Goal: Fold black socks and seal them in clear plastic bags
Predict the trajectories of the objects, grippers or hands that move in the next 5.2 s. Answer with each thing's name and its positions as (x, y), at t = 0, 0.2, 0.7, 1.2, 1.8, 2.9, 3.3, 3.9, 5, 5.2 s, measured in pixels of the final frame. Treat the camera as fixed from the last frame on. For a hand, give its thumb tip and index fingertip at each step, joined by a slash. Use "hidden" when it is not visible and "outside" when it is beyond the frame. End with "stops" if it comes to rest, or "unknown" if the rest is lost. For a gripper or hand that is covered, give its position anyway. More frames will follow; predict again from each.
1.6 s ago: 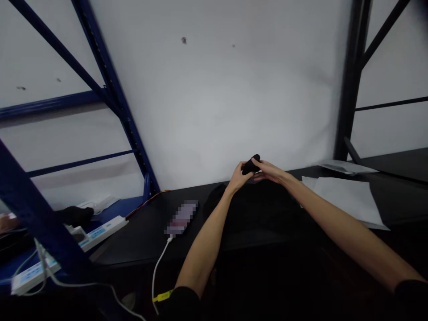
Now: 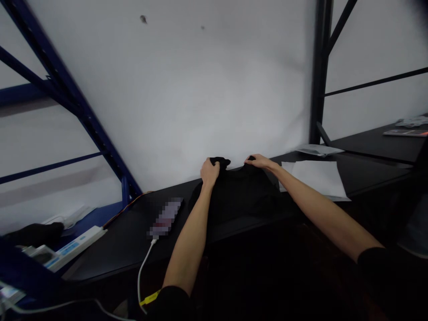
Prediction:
black fabric garment: (234, 174) (231, 176) (234, 175) (236, 173) (237, 168) (237, 154) (231, 155) (232, 182) (227, 183) (227, 183)
left hand: (216, 162)/(214, 161) (204, 167)/(200, 164) (216, 174)/(215, 169) (220, 176)/(218, 176) (221, 178)/(219, 167) (208, 154)/(208, 152) (199, 131)/(201, 132) (198, 190)/(201, 190) (213, 174)/(211, 172) (210, 176)/(210, 172)
right hand: (245, 162)/(245, 164) (247, 161)/(246, 164) (248, 158)/(255, 162) (248, 159)/(254, 162) (246, 154)/(245, 154) (259, 129)/(260, 134) (263, 118)/(260, 124) (265, 171)/(274, 172) (238, 176)/(238, 176) (242, 175)/(241, 175)

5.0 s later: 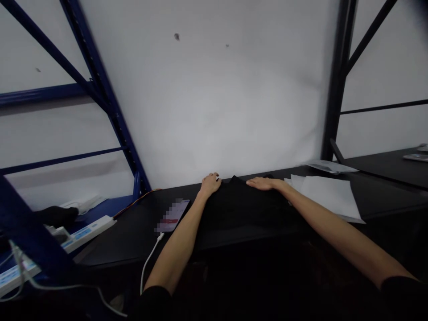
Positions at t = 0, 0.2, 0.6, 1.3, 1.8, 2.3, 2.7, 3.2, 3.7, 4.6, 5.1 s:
black fabric garment: (234, 189) (235, 189) (242, 189) (243, 189) (243, 189) (244, 187) (245, 186) stops
left hand: (221, 179)/(220, 177) (219, 180)/(218, 176) (236, 181)/(233, 178) (236, 185)/(233, 183) (236, 185)/(233, 184) (235, 185)/(231, 176) (235, 185)/(233, 176) (235, 185)/(232, 176) (235, 185)/(237, 177) (240, 185)/(239, 184) (234, 180)/(237, 176)
right hand: (246, 184)/(246, 184) (250, 182)/(249, 183) (250, 183)/(249, 183) (251, 185)/(251, 182) (252, 186)/(250, 182) (255, 177)/(254, 175) (257, 178)/(258, 179) (260, 179)/(257, 179) (257, 178)/(257, 178) (258, 179)/(257, 177) (257, 176)/(256, 175)

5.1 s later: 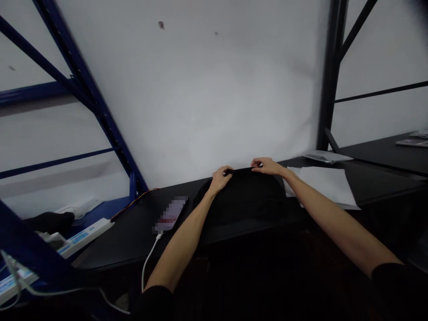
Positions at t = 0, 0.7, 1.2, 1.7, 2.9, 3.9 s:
black fabric garment: (242, 177) (243, 178) (244, 177) (246, 185) (242, 187) (237, 188)
left hand: (231, 175)/(233, 171) (226, 175)/(230, 171) (226, 176)/(230, 173) (225, 185)/(231, 187) (224, 199)/(224, 194) (208, 194)/(212, 196)
right hand: (253, 170)/(252, 169) (262, 170)/(260, 169) (268, 172)/(262, 167) (264, 179)/(270, 182) (270, 198)/(266, 195) (278, 200)/(272, 193)

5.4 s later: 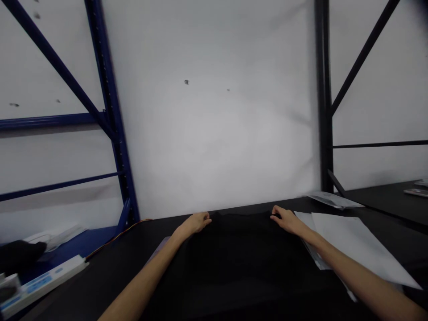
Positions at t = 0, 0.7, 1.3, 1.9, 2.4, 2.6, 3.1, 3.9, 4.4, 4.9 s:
black fabric garment: (242, 225) (241, 227) (234, 227) (238, 227) (238, 222) (245, 216) (258, 216) (255, 221) (251, 221) (250, 220)
left hand: (211, 220)/(208, 224) (212, 221)/(208, 222) (220, 240)/(225, 220) (206, 229)/(221, 222) (215, 210)/(227, 205) (228, 207)/(240, 205) (243, 224)/(257, 222) (251, 231)/(255, 218) (247, 216)/(244, 211) unknown
right hand: (273, 216)/(275, 216) (274, 218)/(273, 215) (245, 214)/(241, 213) (241, 233)/(233, 223) (241, 231)/(233, 224) (242, 226)/(235, 225) (256, 201)/(257, 219) (255, 207)/(256, 213) (259, 222)/(259, 222) (258, 204)/(261, 220)

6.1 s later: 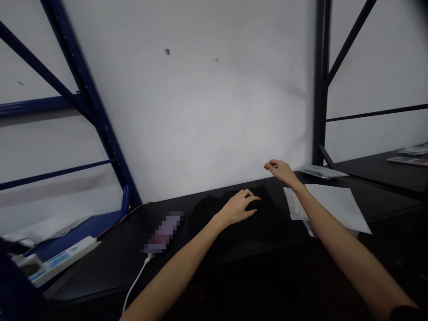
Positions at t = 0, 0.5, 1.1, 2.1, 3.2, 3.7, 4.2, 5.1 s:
black fabric garment: (251, 200) (250, 201) (244, 202) (238, 200) (238, 200) (235, 203) (235, 203) (250, 189)
clear plastic bag: (298, 203) (298, 203) (290, 201) (222, 186) (231, 185) (218, 195) (219, 197) (232, 190)
left hand: (257, 210)/(262, 200) (260, 213)/(264, 202) (259, 214)/(263, 202) (235, 184)/(233, 174) (228, 189)/(231, 185) (233, 199)/(235, 193) (235, 199)/(236, 193) (231, 192)/(231, 184)

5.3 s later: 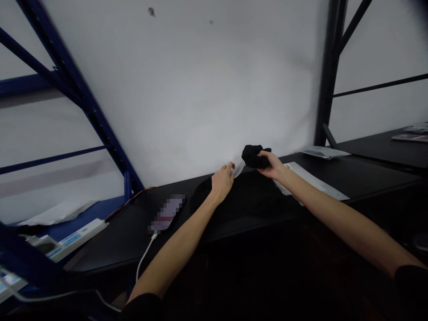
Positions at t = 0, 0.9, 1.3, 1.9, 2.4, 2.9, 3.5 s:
black fabric garment: (255, 157) (251, 163) (249, 165) (249, 170) (245, 173) (245, 170) (243, 173)
clear plastic bag: (235, 169) (231, 166) (230, 163) (236, 169) (243, 167) (241, 172) (242, 173)
left hand: (230, 173)/(234, 168) (236, 170)/(237, 161) (242, 172)/(246, 164) (244, 172)/(248, 164) (250, 179)/(257, 175) (240, 170)/(244, 168) (234, 166)/(240, 165)

